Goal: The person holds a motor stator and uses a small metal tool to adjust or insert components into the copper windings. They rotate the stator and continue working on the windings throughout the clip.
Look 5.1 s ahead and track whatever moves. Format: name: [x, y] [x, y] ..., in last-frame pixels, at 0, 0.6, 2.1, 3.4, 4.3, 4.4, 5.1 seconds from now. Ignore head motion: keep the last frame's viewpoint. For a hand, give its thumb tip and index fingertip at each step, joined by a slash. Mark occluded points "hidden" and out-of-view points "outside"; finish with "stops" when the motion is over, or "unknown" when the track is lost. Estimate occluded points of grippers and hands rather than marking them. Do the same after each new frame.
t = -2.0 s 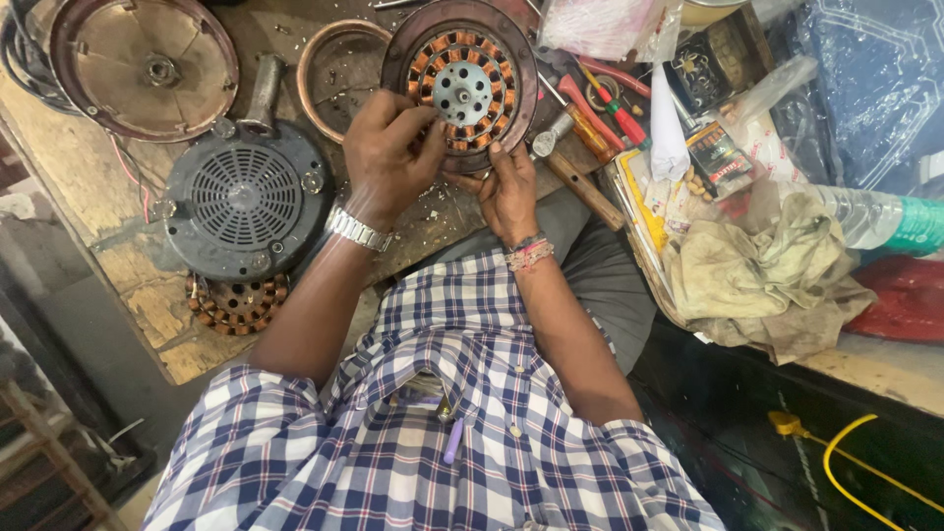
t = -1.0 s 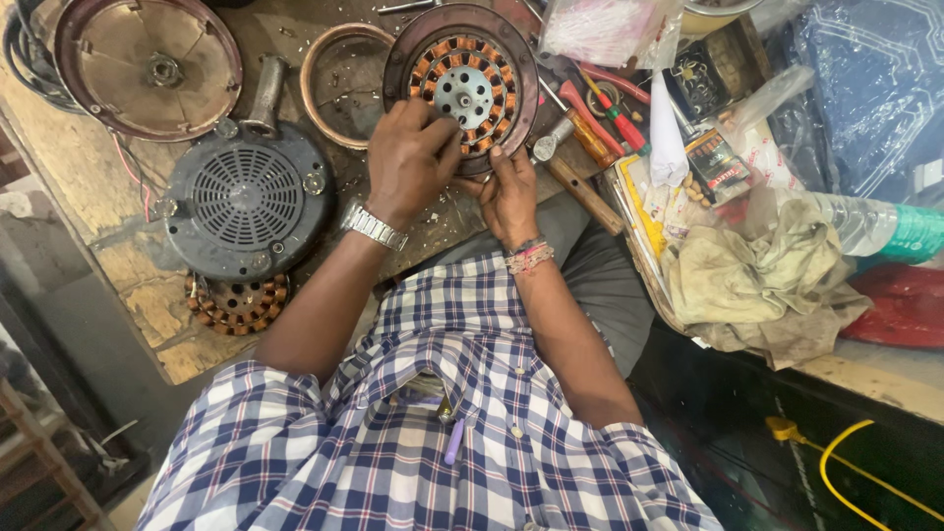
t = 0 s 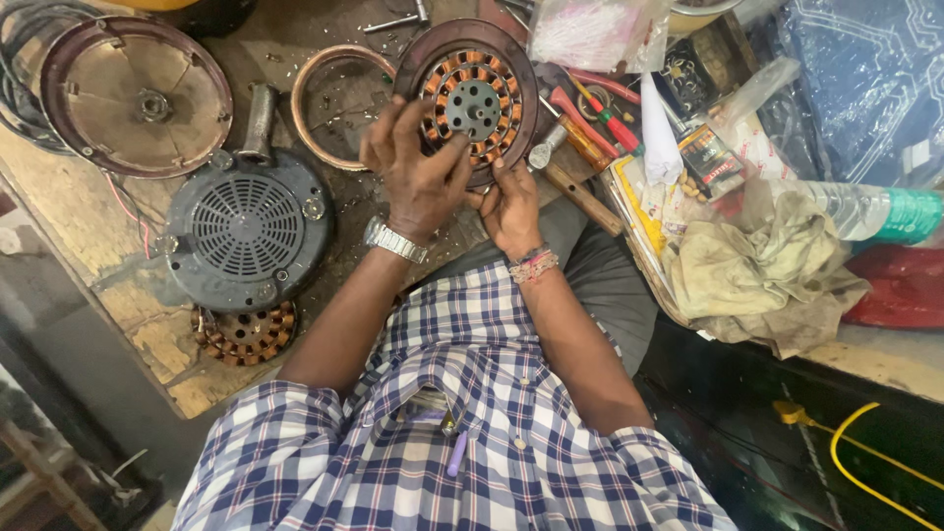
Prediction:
copper-wound stator in maroon housing: [470, 105] [464, 118] [484, 135] [480, 103] [483, 98] stops
left hand: [471, 143]/[466, 145] [454, 165]/[452, 153] [477, 176]/[477, 166] [467, 140]/[461, 129] [472, 138]/[468, 128] stops
right hand: [500, 161]/[489, 140] [491, 173]/[489, 145] [543, 201]/[542, 184] [558, 95]/[556, 80] [560, 92]/[557, 74] [560, 89]/[559, 71] [559, 84]/[560, 67]

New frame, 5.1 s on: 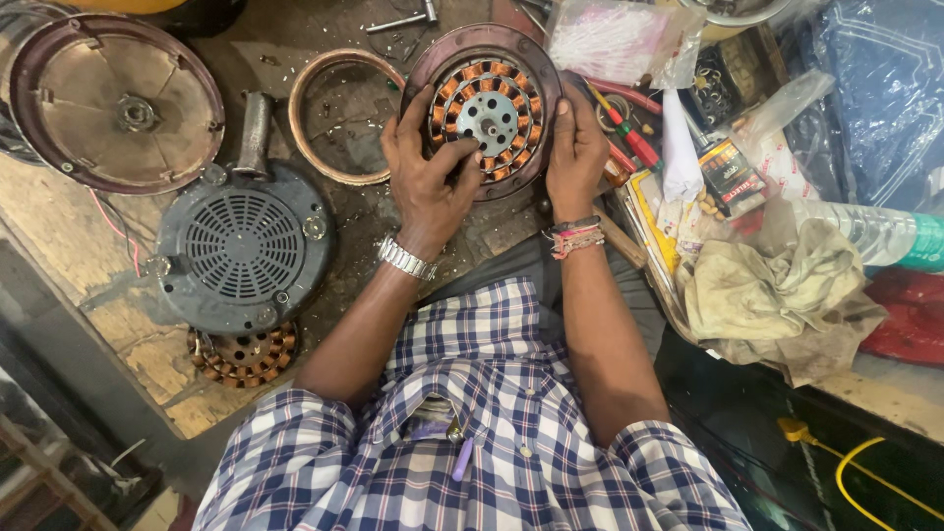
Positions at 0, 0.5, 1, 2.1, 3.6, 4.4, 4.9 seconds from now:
copper-wound stator in maroon housing: [485, 117] [486, 116] [486, 116] [493, 120] [491, 124] [497, 123] [399, 121]
left hand: [472, 161]/[472, 148] [473, 158]/[472, 148] [473, 162]/[473, 150] [483, 165]/[481, 156] [482, 168]/[479, 158] [483, 164]/[480, 154] [382, 173]/[383, 159]
right hand: [564, 106]/[565, 87] [564, 107]/[564, 87] [565, 106]/[564, 89] [560, 109]/[567, 80] [562, 124]/[561, 109] outside outside

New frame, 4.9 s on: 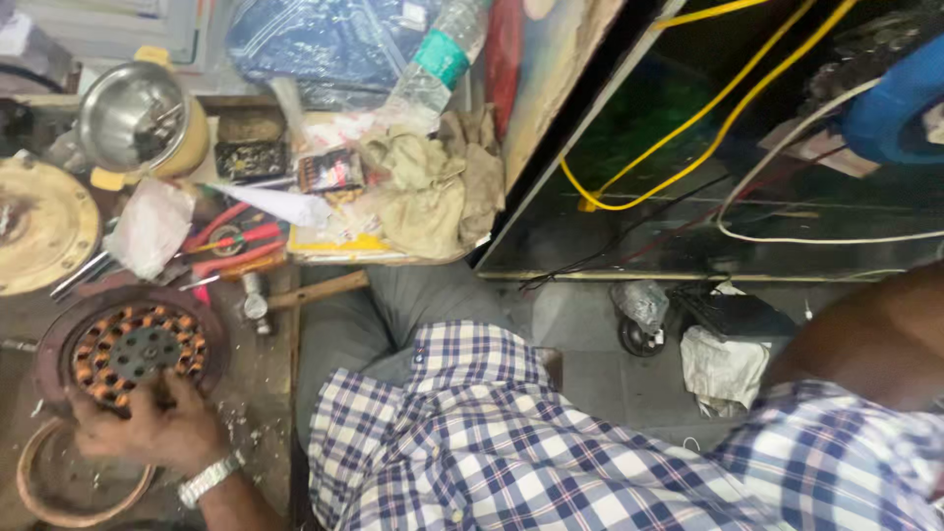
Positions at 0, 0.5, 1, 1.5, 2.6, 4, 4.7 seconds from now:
copper-wound stator in maroon housing: [140, 351] [234, 231] [207, 279] [202, 285] [195, 286] [191, 279] [188, 277]
small thin metal tool: hidden hidden hidden hidden [315, 318] [244, 279] hidden
left hand: [176, 393]/[162, 384] [265, 268]/[249, 260] [240, 305]/[227, 303] [235, 311]/[213, 304] [294, 318]/[300, 321] [215, 312]/[185, 299] [219, 314]/[199, 299]
right hand: [661, 231]/[677, 207] [525, 229]/[526, 204] [518, 228]/[519, 204] [525, 234]/[527, 212] [325, 322]/[318, 308] [241, 279]/[241, 270] [238, 278]/[234, 269]

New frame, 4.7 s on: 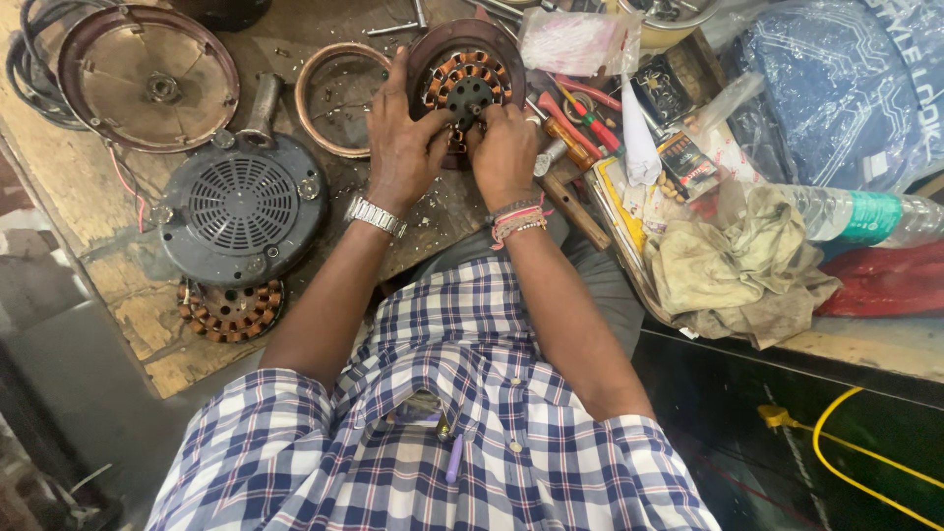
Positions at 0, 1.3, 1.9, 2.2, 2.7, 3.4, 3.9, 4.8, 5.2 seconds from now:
small thin metal tool: hidden [481, 132] [501, 135] [492, 127] stops
right hand: [479, 128]/[485, 118] [484, 129]/[488, 123] [500, 136]/[503, 127] [493, 126]/[495, 119] [482, 131]/[488, 124] [480, 133]/[497, 107] [483, 122]/[489, 114] [485, 128]/[490, 118] [489, 126]/[495, 119]

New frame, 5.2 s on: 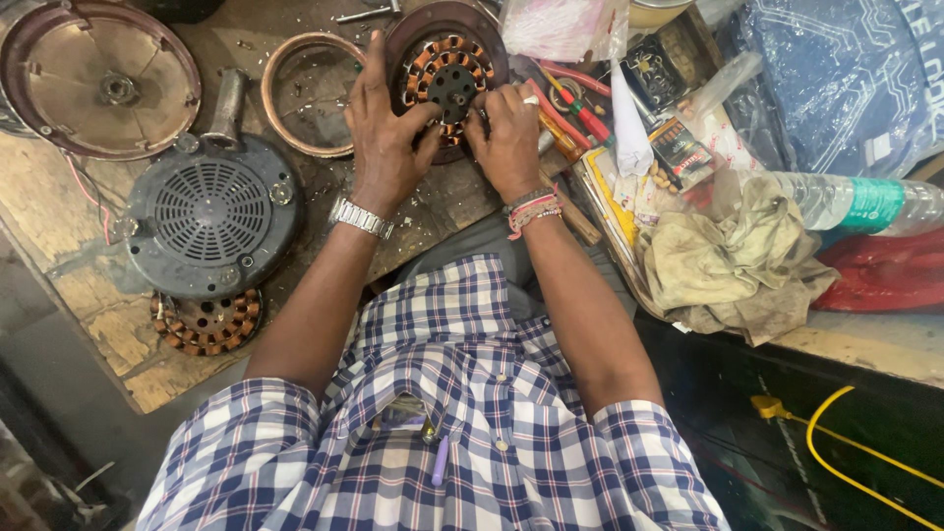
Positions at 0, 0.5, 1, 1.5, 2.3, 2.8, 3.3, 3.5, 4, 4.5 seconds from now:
small thin metal tool: [474, 114] hidden hidden hidden hidden hidden [473, 122] [490, 125] stops
right hand: [473, 113]/[480, 106] [472, 123]/[475, 111] [465, 121]/[474, 114] [472, 119]/[476, 109] [465, 123]/[472, 116] [463, 125]/[469, 112] [477, 129]/[481, 117] [493, 136]/[499, 127] [496, 142]/[502, 133] [491, 132]/[497, 123]

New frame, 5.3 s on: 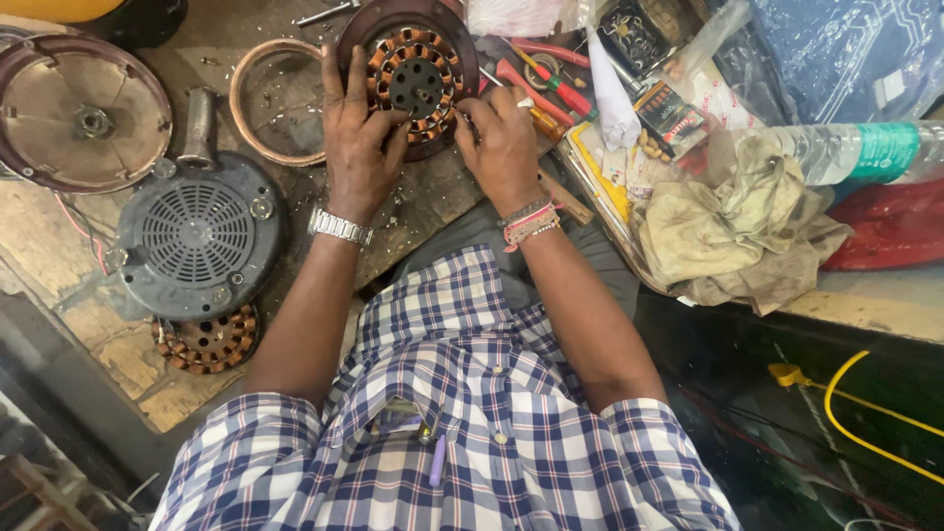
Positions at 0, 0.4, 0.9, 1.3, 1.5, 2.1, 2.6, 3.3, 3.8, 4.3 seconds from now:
right hand: [461, 116]/[463, 105] [444, 112]/[448, 103] [439, 115]/[443, 103] [439, 113]/[440, 105] [441, 113]/[436, 96] [440, 111]/[440, 96] [440, 116]/[442, 98] [456, 112]/[462, 105] [444, 112]/[448, 99] [441, 113]/[443, 107]

